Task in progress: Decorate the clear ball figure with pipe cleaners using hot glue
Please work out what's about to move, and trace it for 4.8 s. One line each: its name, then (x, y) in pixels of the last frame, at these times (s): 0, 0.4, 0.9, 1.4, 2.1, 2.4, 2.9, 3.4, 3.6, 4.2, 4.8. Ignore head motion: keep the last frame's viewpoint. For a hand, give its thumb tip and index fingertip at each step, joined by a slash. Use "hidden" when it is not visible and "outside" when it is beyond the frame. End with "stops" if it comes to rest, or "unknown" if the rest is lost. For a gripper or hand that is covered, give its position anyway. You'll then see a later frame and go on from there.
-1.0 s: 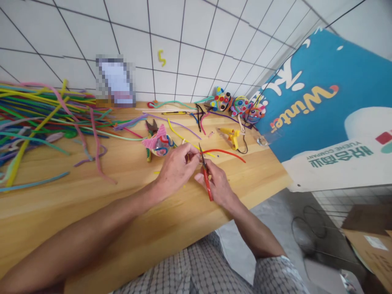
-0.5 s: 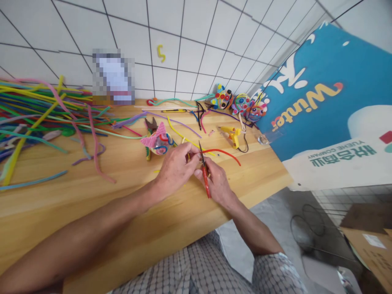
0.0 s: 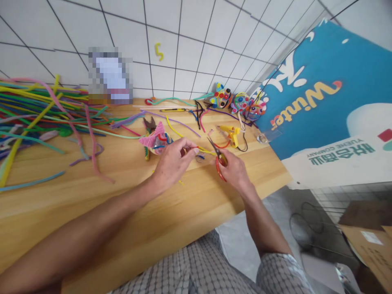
red and yellow scissors: (219, 156) (227, 156) (230, 160) stops
short red pipe cleaner piece: (192, 149) (195, 153) (196, 157) (188, 160) (179, 165) (177, 165) (178, 161) (170, 143) (169, 142) (167, 144) (167, 147)
left hand: (195, 150)/(196, 152) (194, 155)/(197, 154) (190, 157)/(193, 159) (181, 160)/(183, 163) (176, 166)/(178, 170) (173, 166)/(175, 171) (161, 165)/(155, 162) (165, 151)/(159, 135) (167, 152)/(161, 135) (161, 145)/(163, 136) (160, 144)/(161, 135)
right hand: (213, 161)/(213, 153) (223, 158)/(221, 153) (195, 156)/(198, 155) (190, 163)/(189, 157) (180, 168)/(181, 162) (176, 168)/(179, 163) (178, 162)/(183, 164) (170, 143)/(174, 146) (171, 142)/(173, 145) (168, 145)/(168, 148) (171, 148)/(169, 149)

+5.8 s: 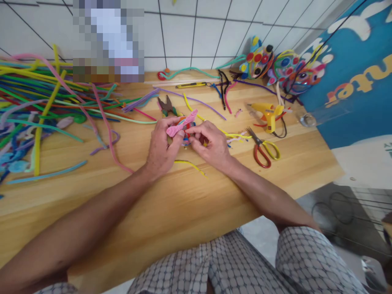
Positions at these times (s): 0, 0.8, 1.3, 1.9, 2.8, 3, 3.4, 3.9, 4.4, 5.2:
short red pipe cleaner piece: (187, 134) (188, 134) (189, 133) (187, 133) (188, 134) (189, 134) (190, 139) (205, 174) stops
yellow hot glue gun: (268, 113) (268, 113) (268, 113) (268, 113) (268, 113) (268, 113) (268, 113) (268, 113) (267, 111) (218, 136)
left hand: (181, 132)/(180, 120) (181, 132)/(180, 120) (182, 132)/(180, 120) (182, 134)/(180, 120) (190, 143)/(182, 121) (190, 144)/(184, 121) (191, 144)/(183, 121) (190, 144)/(182, 121) (187, 143)/(181, 121) (186, 140)/(181, 119)
right hand: (191, 136)/(185, 135) (190, 137)/(185, 134) (190, 137)/(191, 130) (192, 137)/(184, 134) (193, 138)/(183, 133) (194, 138)/(185, 134) (196, 142)/(195, 142) (218, 158)/(218, 161) (262, 117)/(270, 120) (215, 147)/(210, 137)

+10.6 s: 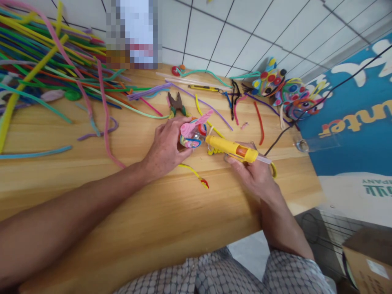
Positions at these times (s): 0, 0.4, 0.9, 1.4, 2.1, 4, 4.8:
yellow hot glue gun: (233, 149) (232, 150) (234, 148) (231, 147) (229, 146) (268, 125) (269, 128)
left hand: (189, 144)/(192, 121) (189, 143)/(192, 121) (190, 144)/(194, 121) (189, 144)/(192, 121) (189, 144)/(192, 121) (190, 142)/(190, 121) (197, 143)/(181, 111)
right hand: (228, 159)/(224, 150) (226, 161)/(222, 153) (228, 159)/(224, 151) (226, 157)/(222, 150) (222, 156)/(219, 149) (263, 127)/(264, 128) (207, 181)/(204, 183)

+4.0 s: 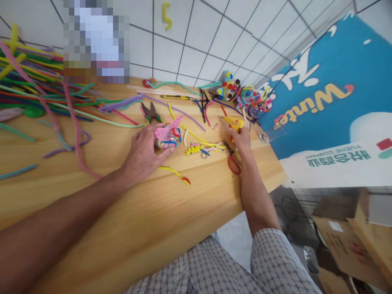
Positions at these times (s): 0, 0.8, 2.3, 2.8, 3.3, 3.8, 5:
short red pipe cleaner piece: (186, 180) (186, 181) (186, 172) (186, 170) (186, 169) (187, 166) (171, 139)
left hand: (168, 145)/(165, 126) (174, 144)/(155, 118) (185, 171)/(184, 175) (186, 168)/(184, 173) (186, 169)/(184, 173) (185, 167)/(185, 169) (170, 147)/(166, 127)
right hand: (230, 126)/(233, 127) (189, 179)/(186, 181) (188, 176)/(189, 170) (187, 174)/(188, 170) (186, 174)/(187, 170) (186, 171)/(189, 166) (173, 141)/(173, 141)

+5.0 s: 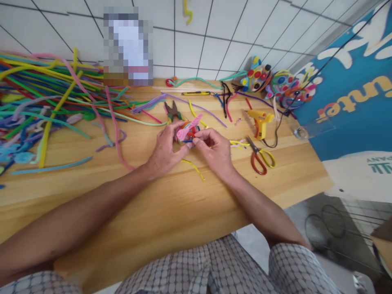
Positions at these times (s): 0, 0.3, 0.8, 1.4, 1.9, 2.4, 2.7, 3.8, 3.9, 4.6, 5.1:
left hand: (190, 144)/(186, 125) (187, 140)/(186, 124) (186, 135)/(185, 124) (185, 132)/(183, 124) (185, 134)/(185, 125) (187, 133)/(186, 126) (185, 132)/(184, 126) (186, 133)/(185, 127) (186, 133)/(186, 127) (183, 132)/(183, 125) (193, 144)/(184, 126)

